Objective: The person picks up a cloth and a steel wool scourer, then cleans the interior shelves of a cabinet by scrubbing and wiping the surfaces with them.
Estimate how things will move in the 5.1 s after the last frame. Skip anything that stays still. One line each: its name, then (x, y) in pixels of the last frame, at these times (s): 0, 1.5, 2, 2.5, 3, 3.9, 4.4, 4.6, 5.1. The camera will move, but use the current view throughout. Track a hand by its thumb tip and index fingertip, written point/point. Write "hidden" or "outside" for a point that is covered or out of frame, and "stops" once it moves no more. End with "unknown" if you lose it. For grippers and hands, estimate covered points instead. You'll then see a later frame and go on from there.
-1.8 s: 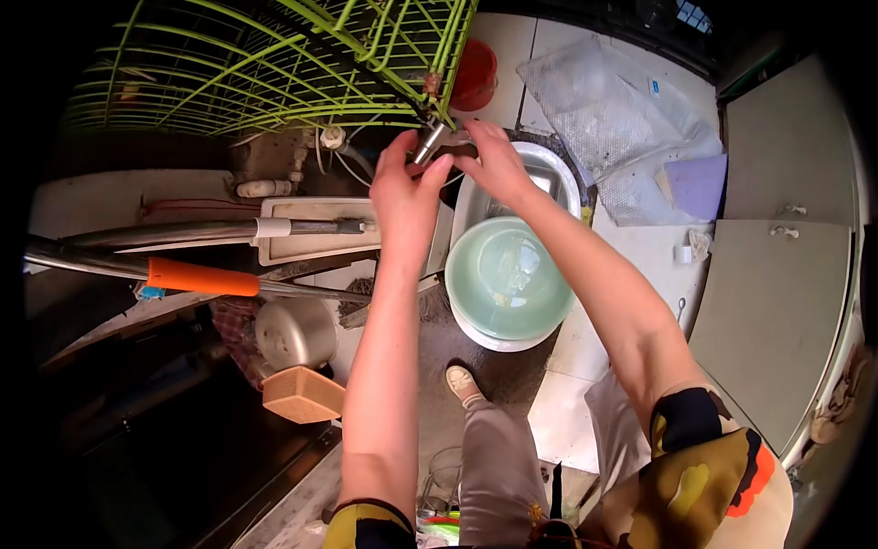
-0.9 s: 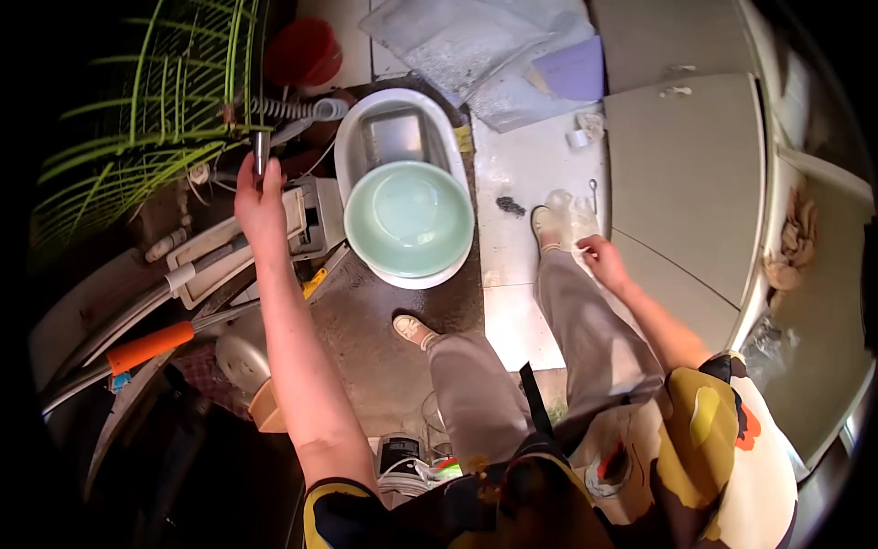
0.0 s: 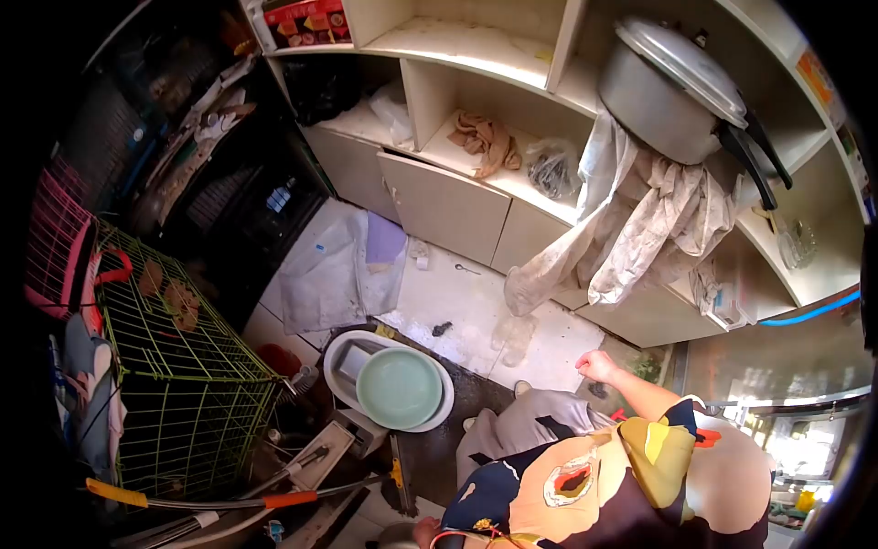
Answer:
left hand: (432, 516)/(434, 515) (393, 457)/(394, 456) (385, 413)/(386, 412) (435, 421)/(433, 418) (479, 399)/(474, 395) (416, 439)/(417, 435) (402, 457)/(403, 455) (407, 464)/(408, 461) (413, 477)/(414, 474)
right hand: (578, 370)/(575, 366) (574, 323)/(571, 318) (636, 407)/(634, 407) (652, 372)/(650, 370) (652, 449)/(648, 448) (632, 412)/(631, 409) (610, 370)/(607, 366) (612, 364)/(611, 362) (609, 365)/(604, 361)

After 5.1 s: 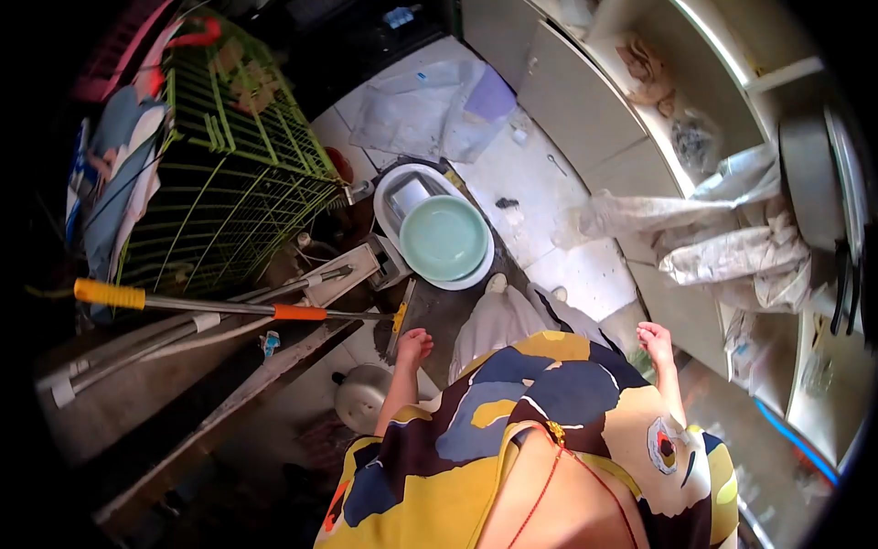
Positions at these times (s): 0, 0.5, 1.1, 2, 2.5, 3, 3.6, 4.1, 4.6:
gray cleaning cloth: (576, 434) (576, 434) (578, 433) (654, 501) (670, 338) (576, 233) (486, 231) (468, 273) (458, 267)
left hand: (424, 333)/(424, 330) (425, 303)/(424, 302) (468, 268)/(465, 263) (531, 288)/(530, 281) (644, 291)/(648, 286) (557, 210)/(563, 186) (462, 240)/(459, 230) (458, 290)/(436, 288) (441, 275)/(430, 285)
right hand: (641, 330)/(638, 324) (575, 441)/(574, 438) (562, 437)/(568, 437) (665, 510)/(658, 518) (735, 380)/(739, 367) (634, 268)/(638, 240) (534, 264)/(532, 258) (526, 216)/(520, 215) (504, 207)/(509, 203)

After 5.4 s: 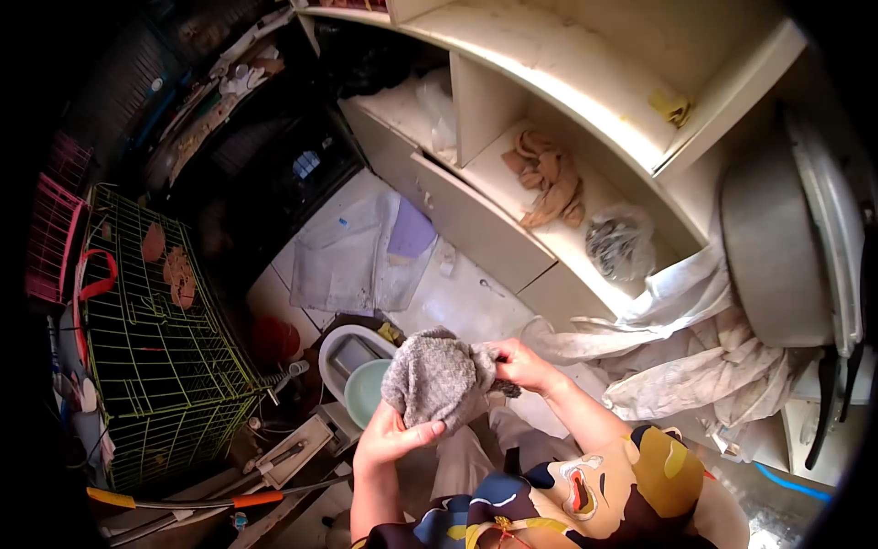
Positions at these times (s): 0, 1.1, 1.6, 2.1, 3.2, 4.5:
gray cleaning cloth: (436, 379) (472, 130) (646, 257) (643, 334) (507, 149) (523, 52)
steel wool scourer: (508, 388) (540, 248) (661, 338) (664, 391) (583, 245) (644, 106)
small yellow rag: (669, 106) (669, 106) (669, 106) (555, 74) (506, 131) (506, 131)
left hand: (445, 432)/(422, 355) (449, 126)/(472, 80) (653, 82)/(657, 73) (551, 74)/(552, 59) (477, 85)/(485, 94) (591, 69)/(587, 34)
right hand: (476, 371)/(461, 357) (531, 203)/(512, 182) (692, 317)/(675, 277) (697, 374)/(692, 327) (570, 201)/(569, 184) (654, 77)/(659, 71)

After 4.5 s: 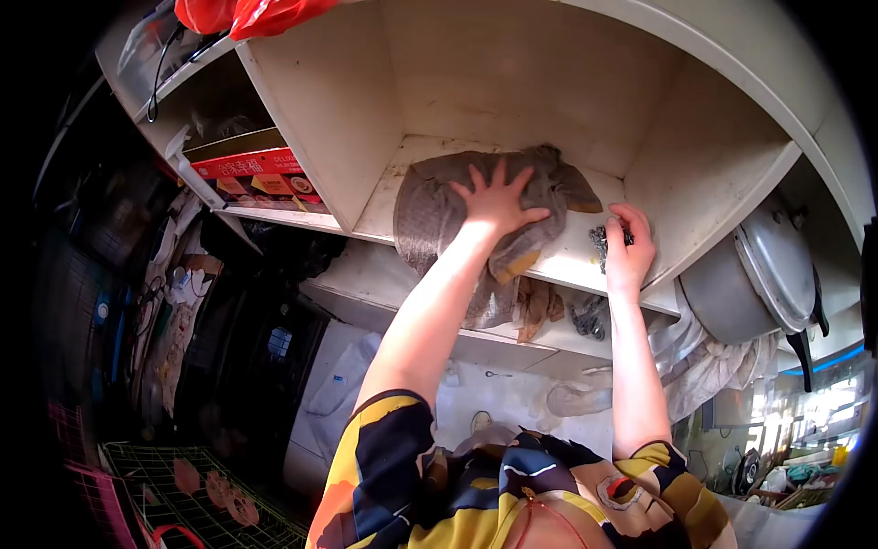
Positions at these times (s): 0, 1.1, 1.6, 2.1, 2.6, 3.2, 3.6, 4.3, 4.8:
gray cleaning cloth: (480, 217) (391, 248) (427, 211) (531, 216) (435, 198) (537, 211) (580, 251) (653, 238) (646, 237)
steel wool scourer: (608, 244) (597, 251) (597, 251) (599, 255) (595, 256) (608, 296) (696, 349) (728, 365) (743, 335)
left hand: (547, 214)/(525, 169) (370, 252)/(367, 247) (418, 125)/(391, 106) (616, 226)/(620, 205) (417, 167)/(412, 156) (618, 208)/(622, 181) (628, 211)/(621, 201) (671, 252)/(663, 215) (659, 254)/(658, 228)
right hand: (613, 221)/(614, 210) (604, 227)/(597, 227) (604, 228)/(599, 230) (608, 231)/(605, 232) (605, 232)/(602, 234) (616, 273)/(613, 278) (712, 333)/(703, 329) (755, 353)/(745, 348) (773, 319)/(762, 314)

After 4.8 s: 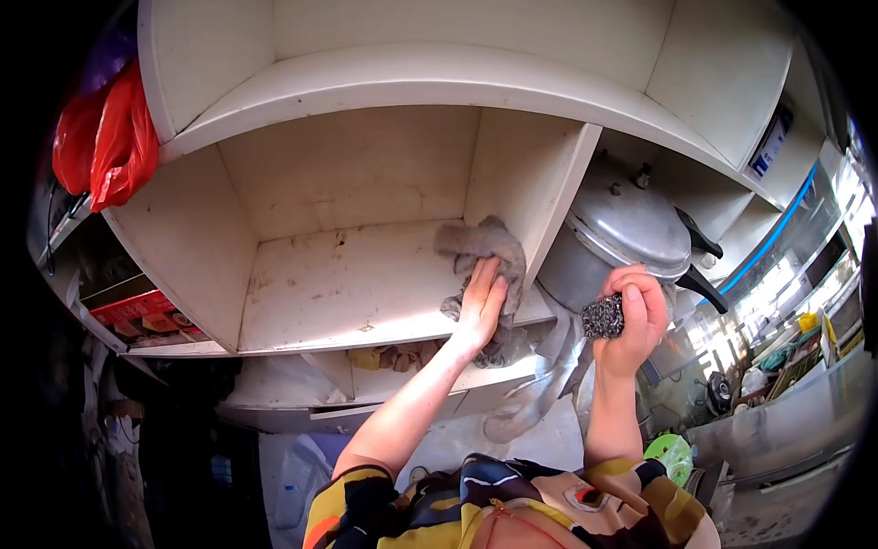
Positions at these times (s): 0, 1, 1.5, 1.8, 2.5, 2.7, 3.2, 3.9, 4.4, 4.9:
gray cleaning cloth: (487, 268) (424, 164) (310, 182) (422, 175) (361, 195) (390, 187) (229, 220) (205, 217) (227, 286) (222, 296)
steel wool scourer: (604, 317) (539, 200) (547, 202) (540, 198) (543, 198) (536, 194) (537, 196) stops
left hand: (503, 278)/(496, 254) (381, 117)/(373, 99) (372, 131)/(364, 118) (431, 176)/(446, 159) (406, 180)/(409, 155) (383, 177)/(403, 160) (205, 161)/(197, 143) (164, 218)/(159, 191) (204, 297)/(196, 276) (204, 287)/(193, 270)
right hand: (629, 289)/(618, 289) (550, 174)/(551, 169) (562, 180)/(562, 174) (554, 175)/(554, 168) (555, 176)/(556, 170) (550, 171)/(550, 164) (550, 168)/(553, 165) (549, 169)/(554, 171) stops

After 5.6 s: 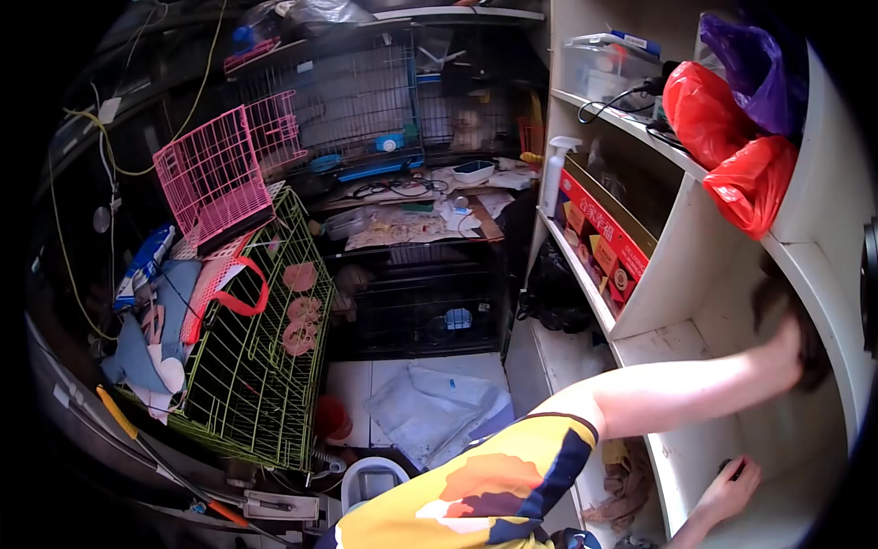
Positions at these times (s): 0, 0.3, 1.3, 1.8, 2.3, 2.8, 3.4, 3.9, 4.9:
gray cleaning cloth: (793, 323) (805, 344) (834, 424) (740, 245) (829, 438) (757, 289) (822, 468) (797, 514) (789, 294)
steel wool scourer: (731, 468) (700, 472) (701, 465) (702, 461) (703, 459) (714, 508) outside hidden hidden
left hand: (790, 283)/(811, 292) (798, 316)/(813, 331) unknown
right hand: (742, 460)/(744, 461) (710, 466)/(712, 465) (704, 462)/(720, 466) (710, 458)/(710, 459) stops

